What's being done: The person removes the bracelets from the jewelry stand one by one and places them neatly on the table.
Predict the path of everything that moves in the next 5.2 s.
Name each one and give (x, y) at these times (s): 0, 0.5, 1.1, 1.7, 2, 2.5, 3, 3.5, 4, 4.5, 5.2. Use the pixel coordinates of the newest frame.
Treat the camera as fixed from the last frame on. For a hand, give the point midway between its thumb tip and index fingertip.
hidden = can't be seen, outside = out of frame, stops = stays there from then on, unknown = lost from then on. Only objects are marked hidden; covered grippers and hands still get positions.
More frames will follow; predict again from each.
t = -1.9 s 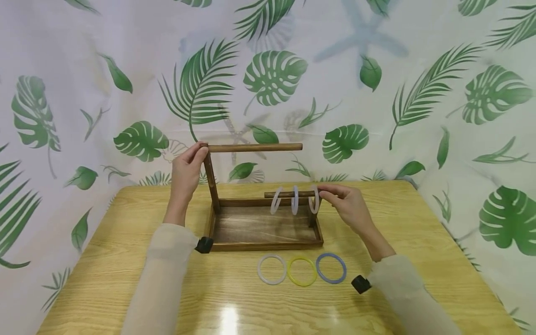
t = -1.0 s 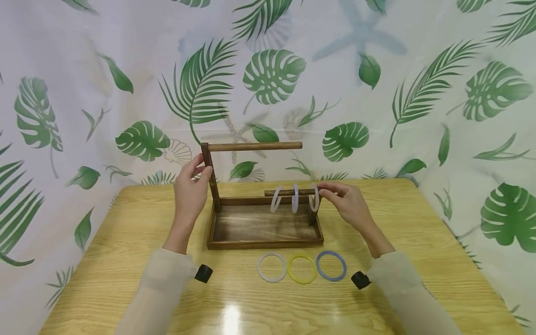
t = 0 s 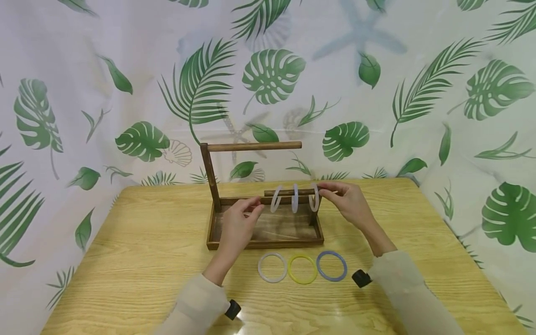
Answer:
pale pink bracelet: (276, 199) (276, 199) (276, 198) (276, 198) (276, 198) (278, 199) (276, 201) (270, 201) (266, 202) (252, 207) (234, 220)
left hand: (272, 199) (279, 201) (283, 202) (285, 201) (285, 202) (282, 201) (280, 202) (274, 202) (269, 201) (255, 205) (237, 216)

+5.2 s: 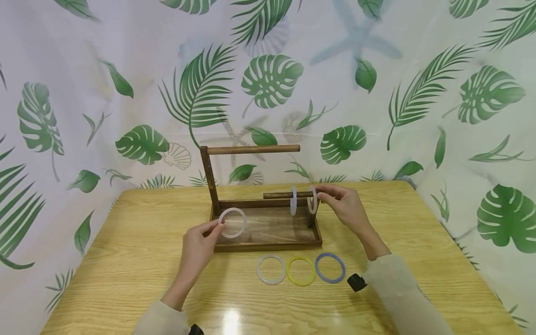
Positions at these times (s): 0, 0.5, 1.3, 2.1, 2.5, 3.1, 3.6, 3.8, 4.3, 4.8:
pale pink bracelet: (233, 222) (223, 230) (214, 238) (217, 248) (218, 252) (225, 258) (229, 263) (232, 265) (235, 268) (237, 270)
left hand: (236, 218) (228, 226) (219, 233) (220, 240) (220, 244) (227, 249) (233, 253) (235, 255) (239, 258) (241, 260)

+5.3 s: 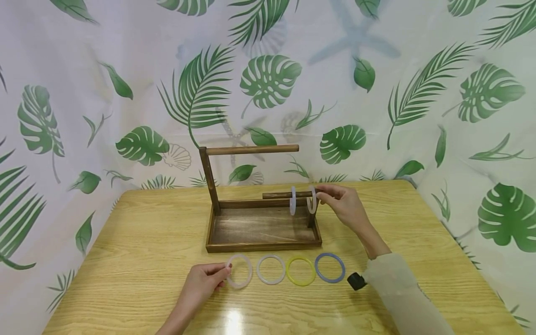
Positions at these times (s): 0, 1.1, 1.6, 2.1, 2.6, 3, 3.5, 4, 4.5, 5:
left hand: (243, 260) (244, 261) (243, 263) (241, 261) (243, 257) (245, 250) (254, 240) (267, 232) (279, 227) (290, 218)

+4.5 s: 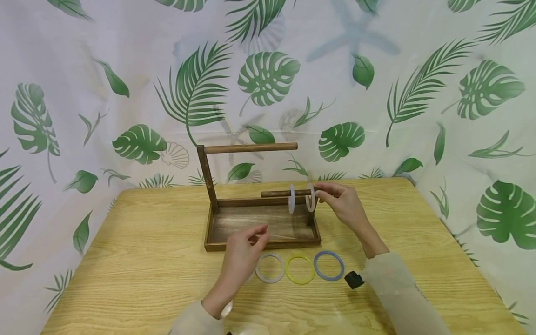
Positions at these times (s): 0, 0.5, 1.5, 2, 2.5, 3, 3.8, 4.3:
left hand: (278, 226) (289, 216) (299, 203) (301, 202) (302, 201) (297, 201) (294, 201) (289, 202)

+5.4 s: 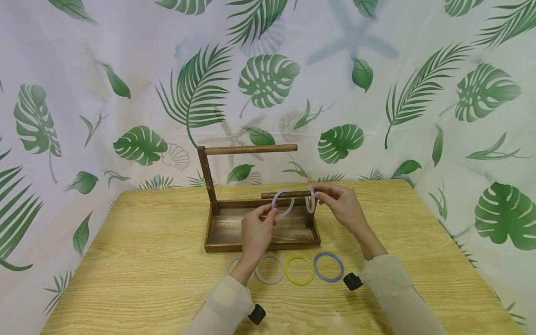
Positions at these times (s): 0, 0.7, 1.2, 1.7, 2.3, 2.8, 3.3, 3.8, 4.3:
pale lavender bracelet: (283, 203) (279, 203) (276, 203) (273, 203) (270, 204) (266, 204) (264, 204) (254, 208) (243, 212)
left hand: (285, 203) (280, 204) (278, 203) (274, 203) (272, 203) (269, 203) (266, 203) (257, 206) (247, 209)

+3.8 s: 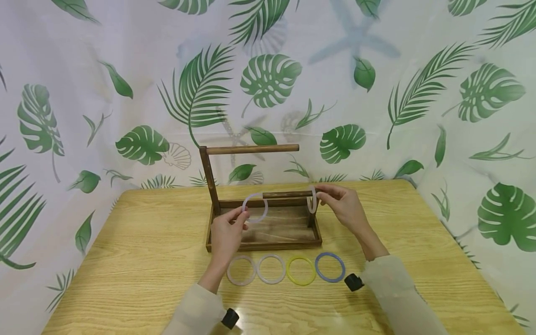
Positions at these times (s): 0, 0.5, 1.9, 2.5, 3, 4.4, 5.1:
pale lavender bracelet: (255, 207) (244, 212) (231, 234) (219, 244) (211, 247) (201, 266) (203, 268)
left hand: (258, 206) (248, 209) (232, 229) (222, 238) (214, 240) (206, 258) (208, 259)

